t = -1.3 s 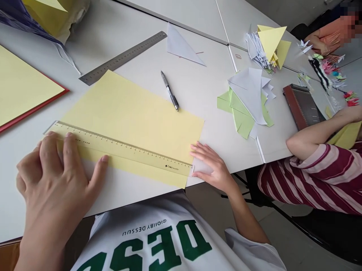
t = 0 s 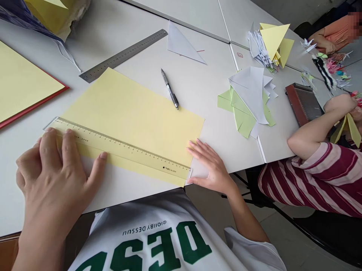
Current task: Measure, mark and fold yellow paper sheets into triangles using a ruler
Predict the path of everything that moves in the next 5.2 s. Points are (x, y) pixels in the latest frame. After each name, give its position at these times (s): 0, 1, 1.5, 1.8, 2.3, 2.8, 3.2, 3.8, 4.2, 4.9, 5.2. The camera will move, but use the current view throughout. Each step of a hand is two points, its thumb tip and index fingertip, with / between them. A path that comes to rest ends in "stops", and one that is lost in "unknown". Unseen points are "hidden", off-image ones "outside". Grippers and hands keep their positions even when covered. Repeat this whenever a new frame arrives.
clear plastic ruler: (122, 151) (135, 165) (128, 168) (127, 168) (138, 165) (135, 164) (134, 164) (133, 163) (134, 164) (133, 162) (132, 161)
left hand: (106, 153)/(78, 127) (97, 163)/(61, 140) (97, 167)/(56, 142) (97, 166)/(56, 141) (97, 166)/(54, 141) (96, 165)/(55, 140) (95, 164)/(56, 140) (94, 162)/(61, 139) (93, 163)/(61, 140) (93, 161)/(62, 138) (94, 161)/(63, 138)
right hand: (186, 181)/(186, 149) (190, 181)/(181, 170) unknown

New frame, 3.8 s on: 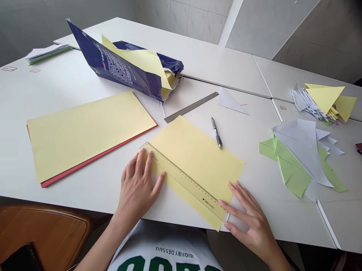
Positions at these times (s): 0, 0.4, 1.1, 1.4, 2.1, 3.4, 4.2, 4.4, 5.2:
clear plastic ruler: (184, 182) (184, 183) (185, 181) (184, 180) (184, 180) (184, 177) (182, 168) stops
left hand: (163, 173)/(152, 152) (163, 173)/(151, 152) (163, 172)/(152, 151) (164, 172)/(152, 151) (164, 172)/(152, 151) (165, 171)/(153, 150) (172, 170)/(161, 150) (173, 170)/(160, 148) (173, 169)/(163, 147)
right hand: (226, 218)/(218, 202) (226, 218)/(219, 201) (227, 218)/(219, 202) (227, 218)/(219, 203) (226, 218)/(219, 203) (228, 217)/(220, 202) (228, 215)/(231, 196) (227, 214)/(230, 190) unknown

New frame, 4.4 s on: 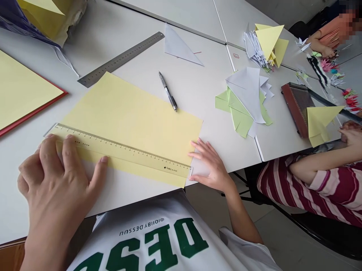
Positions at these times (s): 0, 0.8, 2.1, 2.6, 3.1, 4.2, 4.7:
clear plastic ruler: (123, 152) (122, 153) (137, 169) (138, 169) (139, 169) (123, 153) (124, 154)
left hand: (107, 159)/(77, 135) (108, 158)/(80, 133) (99, 170)/(58, 144) (100, 171)/(54, 147) (98, 170)/(60, 148) (119, 156)/(83, 135) (118, 153)/(84, 134)

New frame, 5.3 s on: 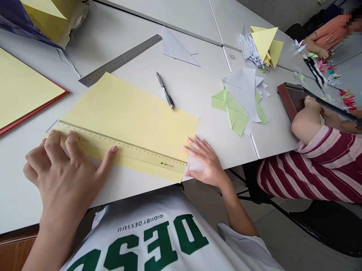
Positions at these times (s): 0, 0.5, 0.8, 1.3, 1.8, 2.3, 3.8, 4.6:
clear plastic ruler: (121, 150) (123, 152) (126, 153) (129, 155) (124, 158) (125, 154) (129, 160) (129, 159)
yellow paper sheet: (135, 128) (135, 128) (135, 128) (135, 128) (146, 138) (139, 132) (143, 145) (143, 144)
left hand: (115, 149)/(83, 129) (114, 150)/(79, 131) (111, 147)/(79, 131) (110, 150)/(78, 133) (111, 152)/(71, 135) (112, 149)/(78, 134) (110, 153)/(68, 129) (110, 153)/(77, 129)
right hand: (183, 173)/(182, 147) (184, 174)/(182, 149) (183, 175)/(180, 151) (161, 118)/(157, 107) (116, 88)/(117, 82) (115, 82)/(117, 85) (139, 130)/(123, 139) (141, 132)/(126, 141)

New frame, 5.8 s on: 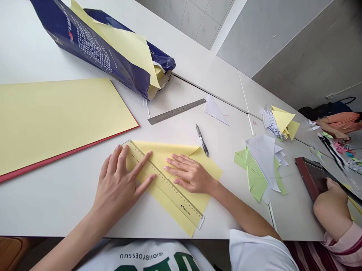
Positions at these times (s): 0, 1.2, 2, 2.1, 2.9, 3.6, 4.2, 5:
clear plastic ruler: (164, 185) (164, 186) (163, 186) (164, 187) (163, 175) (163, 175) (164, 175) (166, 192)
left hand: (153, 174)/(151, 152) (153, 175)/(152, 154) (152, 176)/(151, 154) (153, 176)/(152, 154) (165, 177)/(158, 153) (164, 176)/(157, 152) (166, 176)/(158, 152) (156, 181)/(151, 156)
right hand: (173, 181)/(165, 169) (180, 167)/(178, 153) (180, 167)/(177, 154) (180, 168)/(177, 153) (175, 175)/(168, 163) (175, 174)/(168, 162) (176, 174)/(168, 162) (172, 180)/(164, 169)

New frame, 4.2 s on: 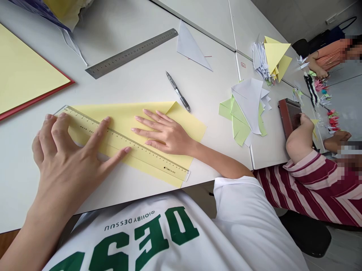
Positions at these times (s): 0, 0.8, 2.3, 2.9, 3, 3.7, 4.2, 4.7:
clear plastic ruler: (127, 146) (138, 162) (133, 158) (138, 162) (138, 163) stops
yellow paper sheet: (144, 135) (153, 147) (151, 143) (152, 148) stops
left hand: (128, 146)/(110, 120) (123, 155)/(101, 127) (116, 151)/(97, 123) (123, 155)/(100, 127) (123, 156)/(100, 128) (123, 156)/(99, 128) (124, 156)/(101, 134) (124, 155)/(101, 134)
right hand: (146, 142)/(133, 131) (143, 149)/(129, 139) (151, 123)/(161, 106) (147, 131)/(141, 107) (143, 133)/(134, 110) (101, 130)/(82, 122) (77, 134)/(62, 116) (84, 132)/(64, 113)

